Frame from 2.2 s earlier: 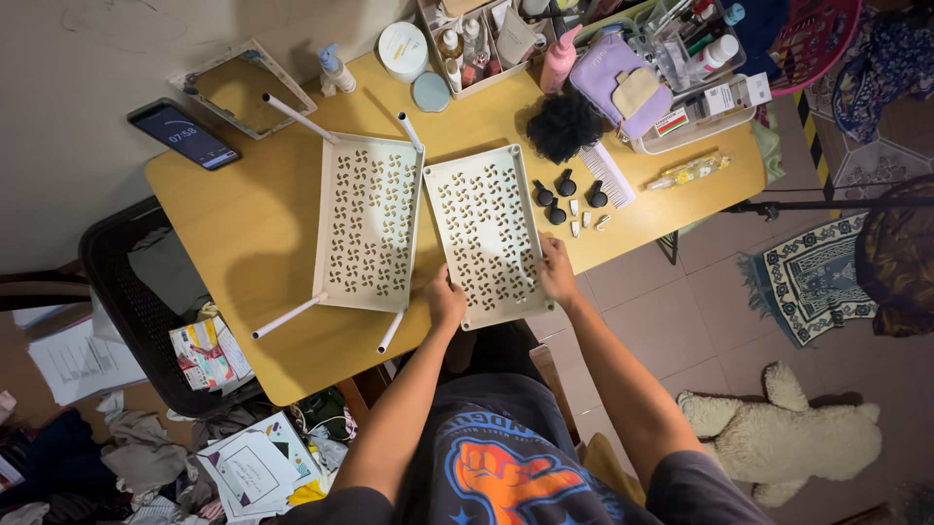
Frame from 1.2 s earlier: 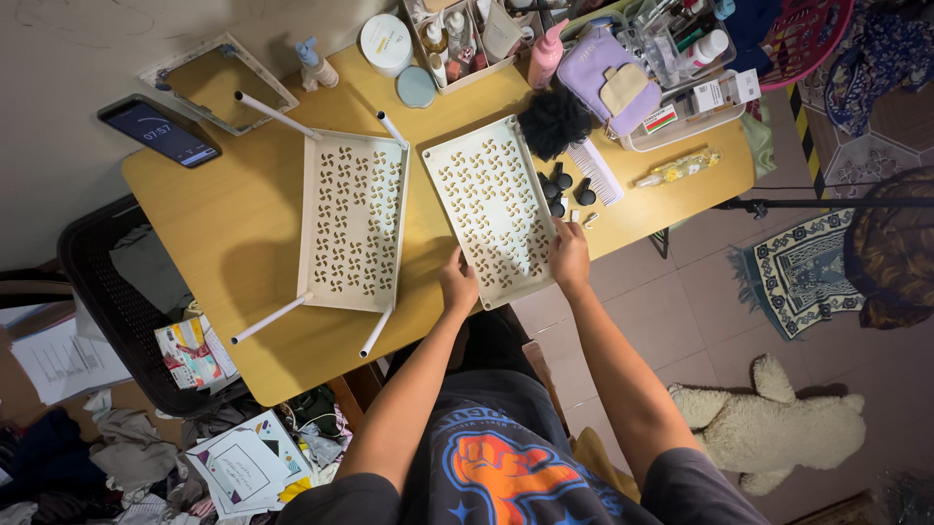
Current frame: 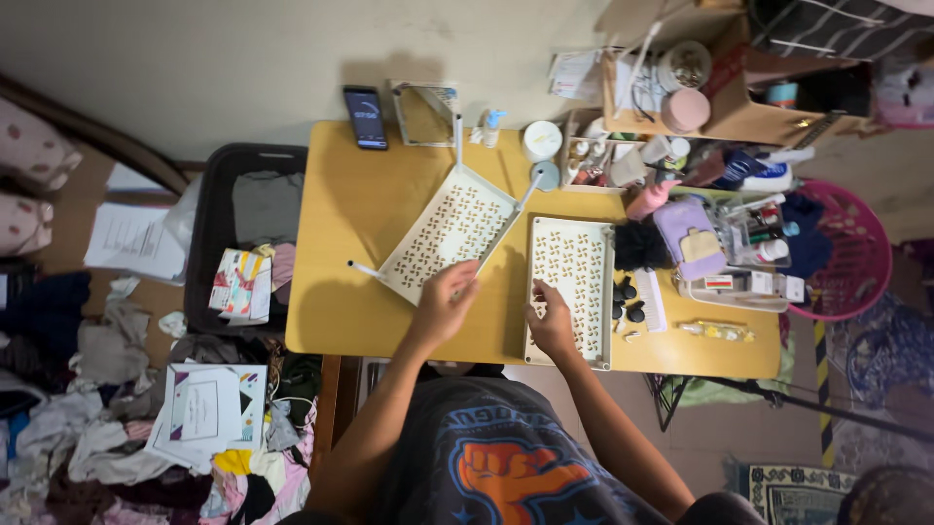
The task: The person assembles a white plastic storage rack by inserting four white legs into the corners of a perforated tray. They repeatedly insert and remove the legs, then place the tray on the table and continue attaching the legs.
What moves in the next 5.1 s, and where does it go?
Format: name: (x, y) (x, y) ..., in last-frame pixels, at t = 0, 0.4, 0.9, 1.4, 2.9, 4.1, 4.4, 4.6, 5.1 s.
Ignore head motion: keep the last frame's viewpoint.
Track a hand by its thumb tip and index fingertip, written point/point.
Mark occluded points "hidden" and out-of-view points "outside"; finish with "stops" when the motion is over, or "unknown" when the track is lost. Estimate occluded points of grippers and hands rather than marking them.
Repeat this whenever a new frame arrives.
white perforated tray: (450, 233) (450, 233) (463, 230) (467, 245) (434, 235) (429, 239) (428, 244) (430, 251) (427, 261)
white tube leg: (366, 270) (366, 270) (379, 256) (413, 312) (501, 285) (493, 286) (499, 282) (504, 284) (505, 296)
white tube leg: (449, 322) (449, 322) (454, 308) (507, 314) (508, 194) stops
left hand: (477, 282)/(476, 263) (368, 253)/(364, 234) (365, 263)/(381, 250) (406, 317)/(418, 310) (501, 287)/(504, 279) (446, 283)/(444, 288) (451, 286)/(451, 291) (453, 293)/(453, 297) (451, 302)/(455, 306)
right hand: (528, 308)/(536, 283) (478, 319)/(480, 295) (443, 309)/(452, 296) (503, 312)/(508, 308) (535, 242)/(555, 228) (487, 297)/(499, 288) (491, 294)/(501, 283) (497, 295)/(505, 285) (501, 306)/(509, 291)

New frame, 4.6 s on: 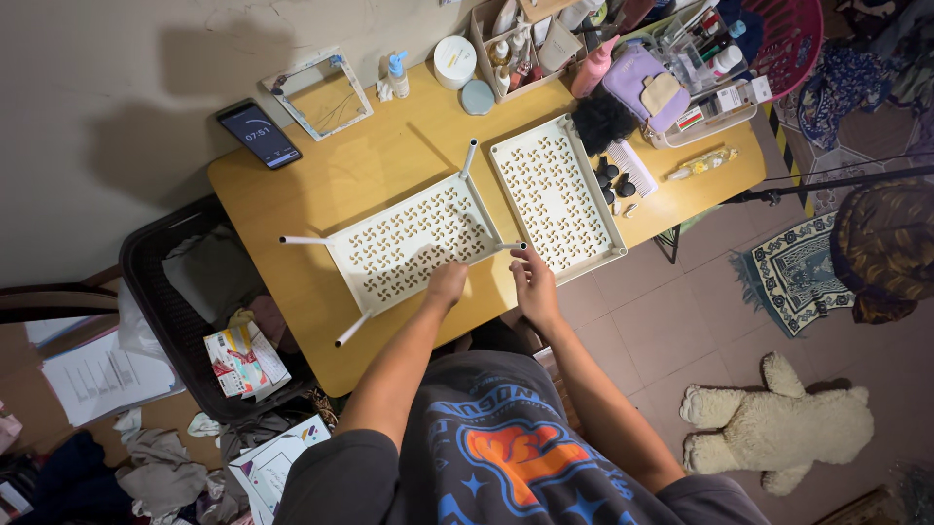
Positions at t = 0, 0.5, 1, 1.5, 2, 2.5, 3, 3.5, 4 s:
white tube leg: (511, 246) (518, 257) (518, 256) (527, 242) (530, 239) (532, 235) (532, 233) (557, 217) (565, 261)
left hand: (459, 273)/(461, 276) (462, 283)/(467, 283) (497, 267)/(496, 244) (510, 243)/(497, 220) (507, 244)/(513, 224) (508, 239)/(518, 226) (510, 237)/(516, 226) (509, 243)/(512, 221) (532, 234)/(546, 237)
right hand: (515, 264)/(516, 250) (522, 271)/(522, 252) (525, 268)/(529, 256) (530, 247)/(532, 237) (526, 231)/(519, 238) (518, 220)/(528, 245) (515, 221)/(521, 240) (559, 204)/(561, 231) (595, 264)/(574, 277)

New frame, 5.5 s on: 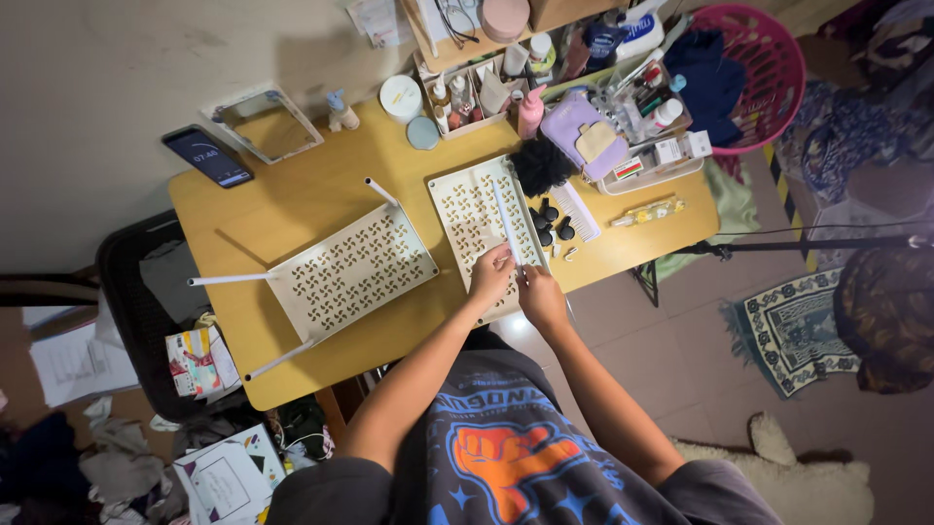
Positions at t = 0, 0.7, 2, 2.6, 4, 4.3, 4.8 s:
white perforated tray: (352, 273) (352, 273) (352, 273) (352, 273) (331, 314) (337, 315) (339, 312)
white tube leg: (506, 227) (504, 227) (496, 235) (501, 247) stops
white tube leg: (381, 191) (381, 191) (381, 191) (381, 191) (381, 238) (388, 241) (391, 243)
left hand: (512, 257)/(511, 245) (505, 258)/(504, 241) (446, 266)/(445, 258) (379, 292)/(383, 281) (354, 232)/(356, 229) (364, 233)/(367, 234) (363, 236)/(364, 234)
right hand: (519, 278)/(522, 270) (514, 264)/(516, 250) (485, 282)/(496, 256) (427, 295)/(439, 265) (333, 230)/(336, 224) (341, 226)/(339, 235) (338, 228)/(339, 235)

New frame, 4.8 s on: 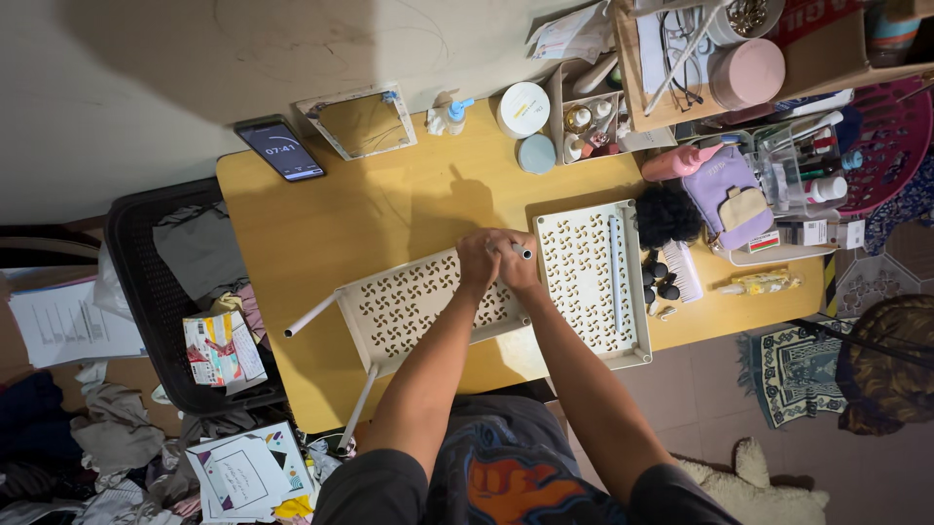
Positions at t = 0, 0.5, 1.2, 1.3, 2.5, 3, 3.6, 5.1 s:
white perforated tray: (430, 305) (433, 305) (432, 301) (435, 301) (457, 300) stops
white tube leg: (520, 249) (520, 247) (547, 262) (562, 276) (593, 336) (619, 320) (616, 279) (614, 262)
left hand: (499, 241)/(501, 239) (499, 238)/(500, 236) (501, 235)/(488, 218) (495, 237)/(482, 222) (592, 362)/(600, 347) (643, 344)/(646, 325) (631, 311)/(627, 297) (618, 297)/(617, 287)
right hand: (497, 237)/(492, 243) (495, 238)/(496, 249) (539, 258)/(537, 278) (562, 273)/(552, 293) (639, 435)/(636, 417) (653, 418)/(662, 403) (650, 343)/(652, 334) (636, 317)/(642, 312)

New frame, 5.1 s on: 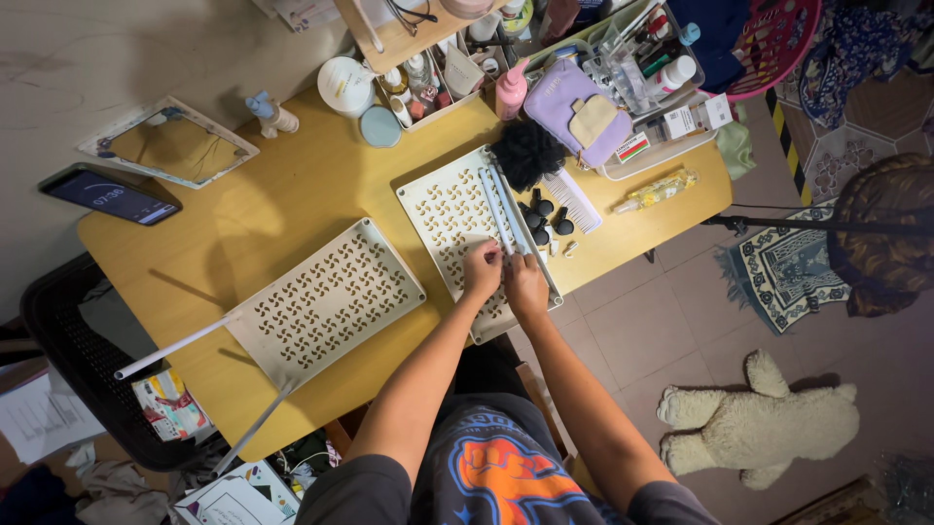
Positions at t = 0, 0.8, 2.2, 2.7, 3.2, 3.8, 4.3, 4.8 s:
white perforated tray: (325, 305) (325, 305) (317, 315) (323, 309) (326, 302) (318, 292) (307, 280) (308, 273)
white tube leg: (496, 216) (494, 229) (480, 239) stops
left hand: (499, 252)/(496, 242) (450, 284)/(448, 275) (171, 413)/(167, 401) (235, 379)/(242, 372) (252, 377)/(254, 380) (301, 390)/(306, 386) (331, 373)/(333, 367) (347, 358)/(351, 348)
right hand: (507, 268)/(513, 261) (490, 288)/(506, 273) (321, 377)/(341, 360) (329, 355)/(340, 358) (333, 355)/(336, 353) (350, 323)/(355, 312) (347, 291)/(353, 280) (347, 278)/(352, 262)

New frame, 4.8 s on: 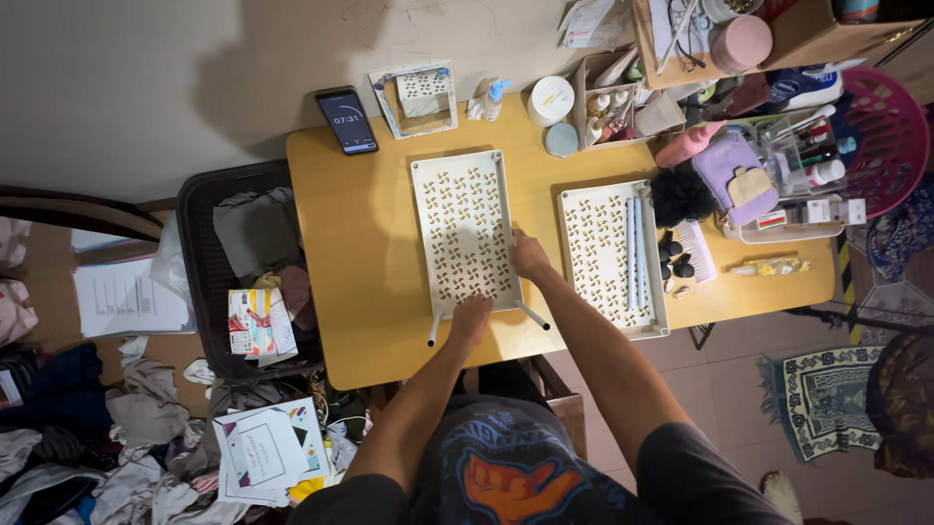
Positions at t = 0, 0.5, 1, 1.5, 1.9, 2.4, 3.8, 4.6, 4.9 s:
white tube leg: (534, 316) (534, 316) (545, 294) (541, 305) (541, 305) (532, 306) (544, 320) stops
left hand: (482, 315)/(488, 308) (496, 311)/(495, 298) (507, 306)/(505, 291) (502, 326)/(502, 308) (506, 324)/(506, 305) (516, 311)/(516, 288) (535, 310)/(531, 301) stops
right hand: (511, 245)/(515, 235) (536, 278)/(549, 258) (554, 293)/(554, 275) (557, 333)/(564, 318) (549, 342)/(556, 329) (544, 323)/(550, 310) (536, 299)/(532, 319) (526, 308)/(530, 317) (527, 311)/(531, 317)

